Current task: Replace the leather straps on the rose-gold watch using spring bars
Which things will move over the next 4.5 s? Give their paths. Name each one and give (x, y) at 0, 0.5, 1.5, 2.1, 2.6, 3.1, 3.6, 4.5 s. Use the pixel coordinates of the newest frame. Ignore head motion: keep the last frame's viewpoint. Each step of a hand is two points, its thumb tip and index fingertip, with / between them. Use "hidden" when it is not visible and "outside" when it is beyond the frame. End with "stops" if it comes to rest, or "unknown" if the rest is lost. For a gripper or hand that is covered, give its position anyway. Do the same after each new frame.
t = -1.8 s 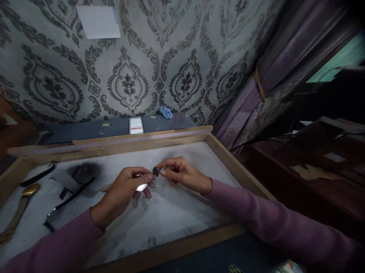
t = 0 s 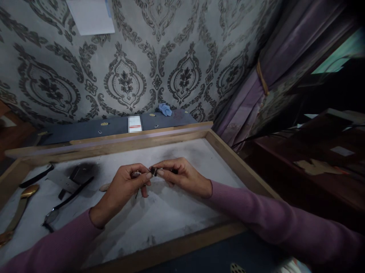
left hand: (156, 175)/(151, 180) (155, 176)/(151, 179) (154, 176)/(150, 180) (155, 175)/(150, 180) (149, 176)/(147, 172) (147, 173)/(147, 170) stops
right hand: (156, 173)/(147, 173) (156, 170)/(149, 172) (156, 171)/(149, 167) (155, 171)/(150, 169) (158, 166)/(153, 164) (158, 169)/(152, 168) (157, 171)/(152, 170) (156, 172)/(150, 170)

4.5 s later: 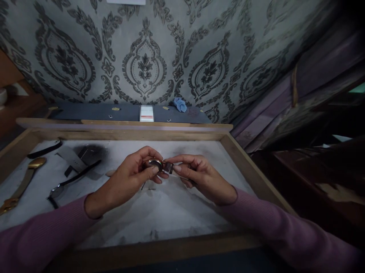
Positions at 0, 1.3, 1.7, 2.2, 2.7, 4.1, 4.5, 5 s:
right hand: (172, 167)/(164, 164) (171, 167)/(164, 163) (171, 166)/(164, 163) (171, 167)/(164, 164) (170, 167)/(162, 164) (169, 170)/(160, 166) (169, 170)/(163, 168) (168, 175)/(171, 175)

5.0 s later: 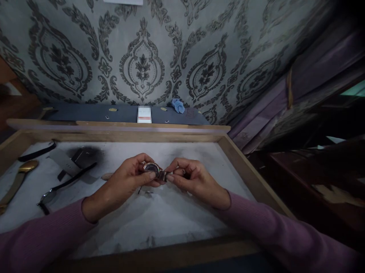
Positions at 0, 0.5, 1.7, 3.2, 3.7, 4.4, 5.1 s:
left hand: (162, 174)/(156, 171) (163, 176)/(161, 169) (162, 179)/(158, 175) (158, 183)/(159, 176) (160, 181)/(160, 175) (162, 180)/(160, 176) (163, 179)/(158, 177)

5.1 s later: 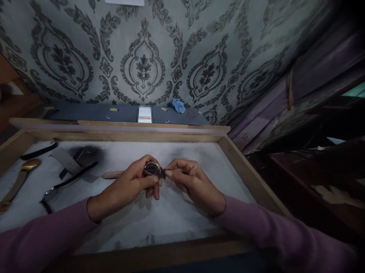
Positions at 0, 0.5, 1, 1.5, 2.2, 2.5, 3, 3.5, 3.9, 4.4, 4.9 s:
rose-gold watch case: (152, 169) (151, 168) (149, 167) (146, 170) (146, 181) (145, 181) (146, 181) stops
left hand: (163, 178)/(158, 175) (164, 177)/(159, 175) (160, 177)/(158, 173) (161, 170)/(160, 173) (162, 175)/(157, 180) (162, 175)/(157, 181) (163, 175)/(157, 181) (161, 176)/(156, 182) (163, 174)/(158, 180) stops
right hand: (165, 171)/(168, 177) (165, 171)/(166, 177) (165, 170)/(169, 174) (166, 167)/(169, 171) (164, 170)/(162, 172) stops

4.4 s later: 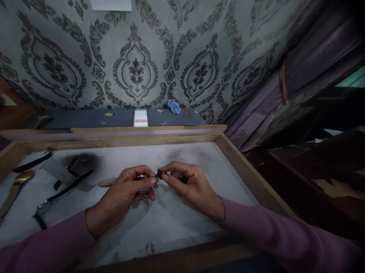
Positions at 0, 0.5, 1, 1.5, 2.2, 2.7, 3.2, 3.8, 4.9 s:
rose-gold watch case: (143, 188) (144, 188) (141, 189) (135, 187) (133, 185) (138, 194) stops
dark leather strap with beige lining: (160, 174) (161, 174) (162, 170) (163, 171) (168, 174) hidden hidden hidden hidden
thin metal spring bar: hidden hidden (155, 176) (150, 173) (148, 172) (155, 182) stops
left hand: (161, 180)/(156, 184) (162, 179)/(157, 185) (158, 180)/(153, 186) (152, 179)/(147, 182) (151, 178)/(144, 182) (157, 186)/(151, 189) (160, 182)/(156, 188) stops
right hand: (162, 176)/(158, 177) (163, 174)/(158, 175) (162, 168)/(160, 170) (162, 172)/(161, 174) (166, 168)/(165, 167) (155, 180)/(159, 181) (157, 177)/(162, 181) (162, 172)/(163, 179) (154, 179)/(159, 181)

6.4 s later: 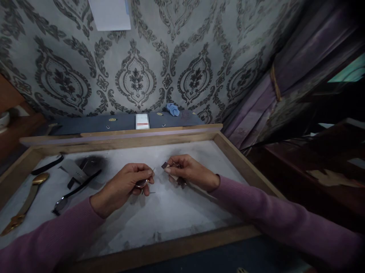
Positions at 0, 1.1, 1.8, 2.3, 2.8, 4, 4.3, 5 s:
rose-gold watch case: (141, 183) (143, 186) (143, 186) (144, 186) (145, 183) (135, 158) (130, 157) (140, 170)
dark leather strap with beige lining: (170, 171) (165, 178) (167, 176) (166, 178) (167, 177) (172, 175) (172, 174) (170, 177)
left hand: (157, 172)/(152, 180) (158, 172)/(154, 182) (158, 172)/(154, 182) (160, 173)/(154, 182) (157, 165)/(156, 178) (139, 155)/(144, 159) (134, 154)/(134, 158) (147, 172)/(146, 173)
right hand: (163, 169)/(168, 173) (158, 173)/(160, 178) (160, 169)/(159, 170) (159, 173)/(155, 173) (160, 170)/(154, 172) (162, 168)/(164, 169) (163, 166)/(165, 168) (162, 170)/(164, 171)

